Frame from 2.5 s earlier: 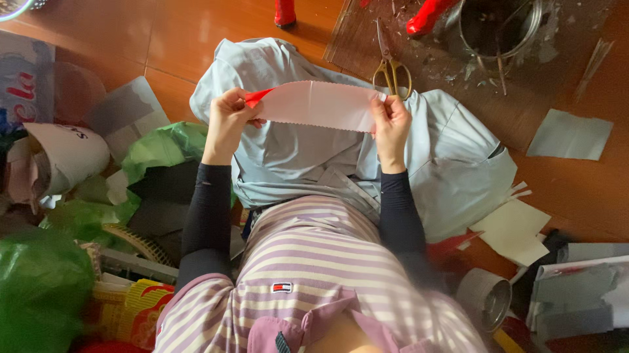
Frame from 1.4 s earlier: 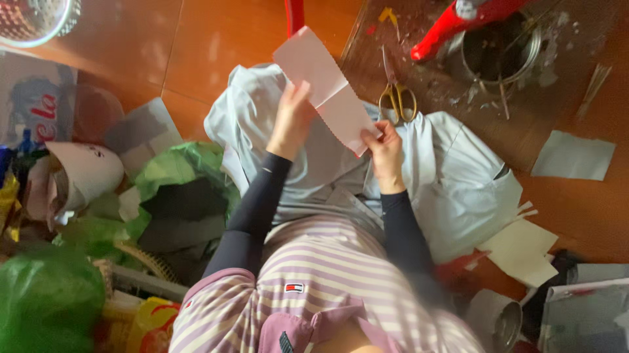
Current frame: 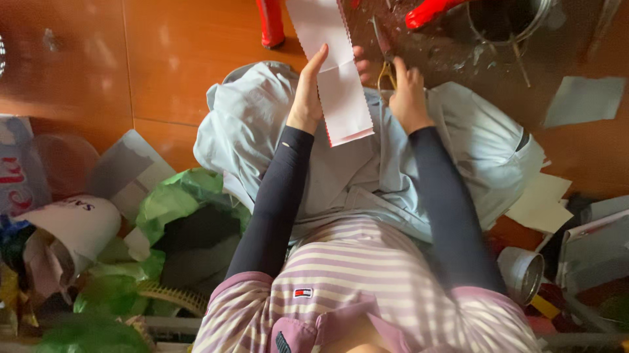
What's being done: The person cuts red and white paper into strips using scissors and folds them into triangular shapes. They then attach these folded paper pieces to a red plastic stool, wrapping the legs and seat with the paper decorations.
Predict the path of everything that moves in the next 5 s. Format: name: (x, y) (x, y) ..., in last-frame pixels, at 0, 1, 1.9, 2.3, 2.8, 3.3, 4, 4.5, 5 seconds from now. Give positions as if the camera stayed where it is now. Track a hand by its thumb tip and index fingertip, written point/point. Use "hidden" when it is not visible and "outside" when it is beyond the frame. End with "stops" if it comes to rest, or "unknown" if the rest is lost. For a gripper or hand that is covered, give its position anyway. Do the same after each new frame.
red and white paper strip: (334, 67) (337, 76) (340, 80) (342, 78) (344, 82) (350, 82) (348, 92) (356, 103) (362, 106)
gold-handled scissors: (386, 59) (375, 181) (365, 170) (367, 166) (372, 163) (369, 155) (369, 153) (368, 153) (367, 147)
left hand: (323, 46)/(358, 49) (323, 53)/(352, 52) (321, 51)/(350, 49) (326, 57)/(359, 58) (334, 64)/(367, 68) (342, 68)/(372, 73) (331, 63)/(361, 65) (341, 64)/(362, 56) (350, 74)/(370, 60)
right hand: (398, 88)/(399, 55) (367, 197)/(364, 167) (354, 180)/(356, 167) (355, 176)/(353, 160) (357, 166)/(354, 149) (354, 157)/(355, 158) (354, 159)/(356, 160) (355, 158)/(353, 160) (350, 154)/(352, 156)

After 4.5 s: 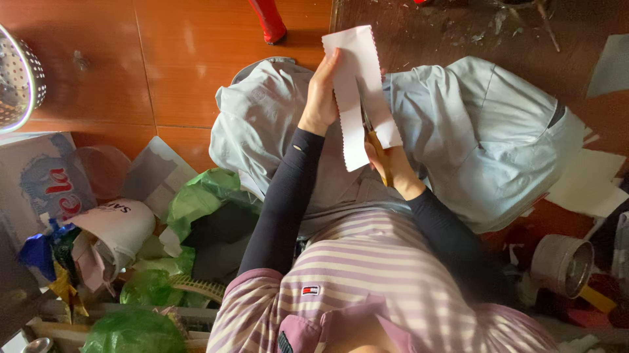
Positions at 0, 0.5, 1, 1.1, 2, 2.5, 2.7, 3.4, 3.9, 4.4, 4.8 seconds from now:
red and white paper strip: (358, 88) (363, 91) (365, 94) (363, 95) (355, 100) (351, 97) (355, 96) (357, 95) (401, 127) (389, 143) (379, 154)
gold-handled scissors: (374, 139) (373, 133) (374, 126) (375, 128) (383, 131) (420, 140) (452, 88) (462, 61) stops
left hand: (337, 50)/(360, 38) (346, 58)/(368, 41) (350, 67)/(374, 51) (350, 68)/(372, 56) (352, 66)/(360, 64) (357, 70)/(359, 65) (355, 70)/(358, 63) (358, 72)/(362, 66) (388, 120)/(391, 111) (394, 128)/(393, 104) (387, 124)/(389, 111)
right hand: (364, 146)/(363, 148) (359, 142)/(362, 144) (360, 131)/(364, 124) (360, 132)/(364, 123) (385, 135)/(367, 109) (410, 151)/(390, 128) (444, 102)/(457, 82) (414, 54)/(408, 54) (436, 98)/(437, 88) (432, 128)/(426, 118) (415, 141)/(424, 124)

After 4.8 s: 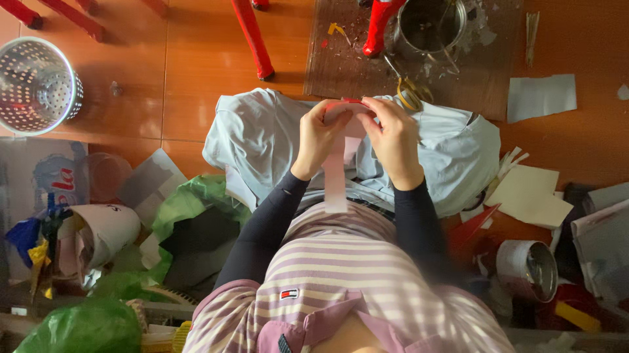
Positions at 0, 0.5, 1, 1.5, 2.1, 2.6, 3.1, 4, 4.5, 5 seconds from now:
red and white paper strip: (341, 132) (345, 142) (344, 157) (341, 147) (370, 109) (372, 111) (336, 119) (316, 103) (305, 102) (304, 93)
gold-handled scissors: (405, 86) (405, 86) (405, 86) (405, 86) (405, 86) (405, 86) (405, 86) (420, 81) (385, 99) (345, 160)
left hand: (347, 114)/(348, 105) (343, 109)/(359, 104) (352, 120)/(361, 112) (351, 144)/(350, 136) (336, 144)/(340, 146) (320, 132)/(321, 116) (333, 114)/(347, 114) (309, 94)/(316, 87) (292, 90)/(302, 78) (293, 85)/(306, 75)
right hand: (363, 115)/(366, 101) (354, 145)/(350, 139) (358, 111)/(353, 98) (367, 113)/(365, 109) (409, 69)/(408, 65) (429, 86)/(430, 82) (344, 143)/(338, 136) (433, 94)/(437, 78) (396, 115)/(391, 97) (342, 175)/(340, 150)

